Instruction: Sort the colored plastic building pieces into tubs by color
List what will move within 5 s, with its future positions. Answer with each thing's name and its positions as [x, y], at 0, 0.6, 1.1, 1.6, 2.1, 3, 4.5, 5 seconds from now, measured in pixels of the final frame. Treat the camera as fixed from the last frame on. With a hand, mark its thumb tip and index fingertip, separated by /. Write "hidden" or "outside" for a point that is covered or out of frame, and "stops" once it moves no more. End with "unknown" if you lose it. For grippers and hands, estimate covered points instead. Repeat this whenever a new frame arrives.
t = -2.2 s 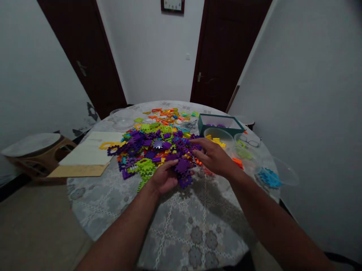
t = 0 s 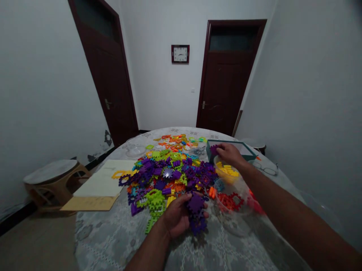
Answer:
bunch of purple building pieces: [196, 212] [197, 221] [197, 219] [193, 207] [194, 205] [196, 208] [195, 204] [193, 202]
open purple gear piece: hidden hidden [192, 193] [202, 177] [222, 149] hidden hidden hidden
left hand: [191, 195]/[200, 196] [195, 197]/[203, 204] [195, 200]/[204, 203] [188, 190]/[198, 192] [188, 195]/[196, 190] [196, 210]/[201, 194] [192, 196]/[194, 187] [191, 194]/[193, 185]
right hand: [218, 151]/[215, 149] [192, 196]/[185, 197] [196, 196]/[189, 201] [204, 178]/[199, 175] [225, 149]/[224, 143] [199, 189]/[194, 185] [229, 155]/[227, 152] [202, 210]/[194, 207]

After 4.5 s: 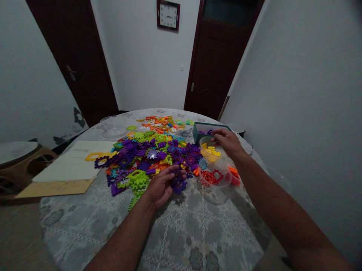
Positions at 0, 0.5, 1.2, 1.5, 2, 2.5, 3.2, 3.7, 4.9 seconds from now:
bunch of purple building pieces: [179, 181] [177, 180] [177, 174] [177, 173] [181, 171] hidden hidden hidden hidden
open purple gear piece: hidden [177, 183] [214, 128] hidden hidden hidden hidden hidden hidden
bunch of mostly lime green pieces: [138, 182] [138, 182] [138, 182] [138, 182] [138, 182] [138, 182] [138, 182] [138, 182] [158, 181]
left hand: [176, 175]/[178, 167] [175, 173]/[177, 164] [179, 173]/[178, 169] [178, 174]/[179, 164] [184, 174]/[183, 164] [170, 165]/[171, 165] [145, 162]/[144, 159] [133, 172]/[117, 164] [157, 183]/[147, 175]
right hand: [214, 136]/[212, 133] [185, 186]/[177, 184] [212, 132]/[212, 130] [207, 141]/[204, 138] [187, 170]/[182, 166] [214, 132]/[216, 125] [167, 220]/[160, 218] [162, 245]/[148, 230] [160, 222]/[156, 200]

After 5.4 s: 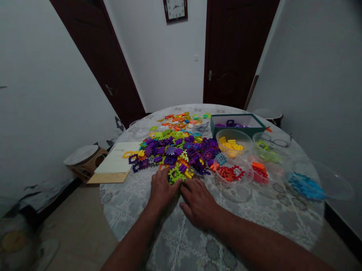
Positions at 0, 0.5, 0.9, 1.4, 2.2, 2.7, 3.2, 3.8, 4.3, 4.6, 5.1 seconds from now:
bunch of mostly lime green pieces: [176, 175] [177, 176] [177, 175] [179, 174] [180, 175] [182, 177] [187, 173] [177, 163] [163, 159] [155, 151] [158, 155]
left hand: [178, 179]/[171, 170] [179, 180]/[175, 171] [179, 179]/[177, 167] [178, 178]/[171, 164] [179, 176]/[174, 162] [182, 179]/[181, 163] [182, 179]/[181, 166] [175, 167]/[166, 158] [167, 160]/[160, 152] [162, 150]/[156, 140] [170, 155]/[166, 146]
right hand: [182, 205]/[178, 187] [184, 204]/[179, 187] [184, 203]/[180, 186] [184, 202]/[181, 185] [187, 197]/[184, 180] [189, 195]/[184, 182] [192, 191]/[186, 190] [194, 192]/[186, 189] [177, 252]/[163, 244] [168, 237]/[157, 219] [187, 184]/[178, 171]

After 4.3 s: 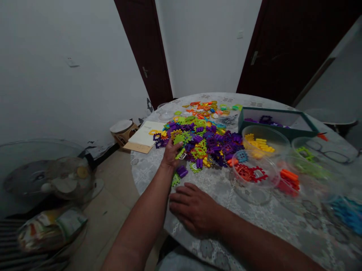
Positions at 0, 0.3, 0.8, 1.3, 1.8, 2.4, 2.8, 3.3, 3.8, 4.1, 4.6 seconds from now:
bunch of mostly lime green pieces: [181, 140] [180, 131] [187, 139] [196, 149] [197, 149] [195, 153] [197, 157] stops
lime green square grid piece: hidden hidden hidden hidden [210, 142] [314, 143] hidden hidden hidden hidden hidden
flat yellow toothed piece: hidden hidden hidden [198, 136] [196, 141] [199, 142] [201, 148] [204, 144] hidden hidden hidden
left hand: [184, 142]/[179, 134] [182, 132]/[177, 122] [188, 138]/[186, 130] [201, 147]/[201, 137] [198, 145]/[198, 137] [201, 148]/[201, 139] [203, 153]/[205, 144] [204, 156]/[209, 145] [204, 153]/[205, 147] [205, 150]/[204, 146] [205, 149]/[205, 146]
right hand: [180, 217]/[170, 207] [175, 204]/[168, 188] [199, 168]/[193, 155] [208, 161]/[208, 144] [211, 157]/[211, 140] [316, 147]/[315, 138] [226, 154]/[221, 145] [211, 149]/[208, 147] [252, 134]/[252, 131] [203, 154]/[203, 147] [214, 150]/[215, 146]

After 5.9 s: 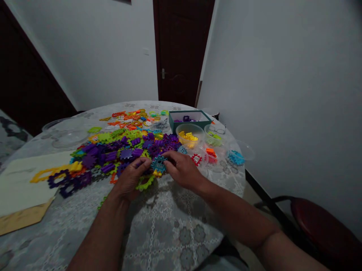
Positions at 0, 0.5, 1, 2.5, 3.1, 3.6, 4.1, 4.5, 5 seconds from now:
teal gear piece: [159, 163] [223, 141] hidden hidden hidden hidden hidden hidden hidden
lime green toothed piece: hidden hidden hidden [154, 163] [155, 162] [212, 124] hidden hidden hidden
left hand: [151, 162]/[149, 164] [141, 155]/[144, 161] [135, 154]/[144, 161] [153, 165]/[155, 163] [158, 164]/[155, 165] [146, 158]/[145, 164] [132, 157]/[133, 162] [126, 157]/[126, 160] [160, 177]/[164, 172]
right hand: [165, 162]/[160, 158] [231, 141]/[229, 137] [198, 159]/[193, 153] [162, 167]/[155, 162] [160, 168]/[154, 163] [214, 126]/[213, 121] [173, 184]/[167, 178] [171, 186]/[168, 184] [170, 182]/[167, 184]

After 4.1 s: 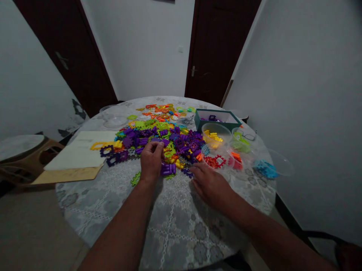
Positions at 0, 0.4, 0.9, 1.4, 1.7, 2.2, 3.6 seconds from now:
dark purple toothed piece: [188, 172] [187, 172] [188, 175] [219, 114] hidden hidden hidden
left hand: [163, 144]/[163, 148] [159, 142]/[159, 146] [183, 167]/[188, 164] [178, 152]/[179, 153] [173, 148]/[175, 148] [175, 148]/[175, 152] [146, 159]/[135, 152]
right hand: [196, 177]/[190, 170] [192, 178]/[189, 176] [193, 175]/[189, 175] [224, 115]/[222, 109] [193, 144]/[188, 138] [189, 154]/[185, 156] [178, 151]/[185, 139]

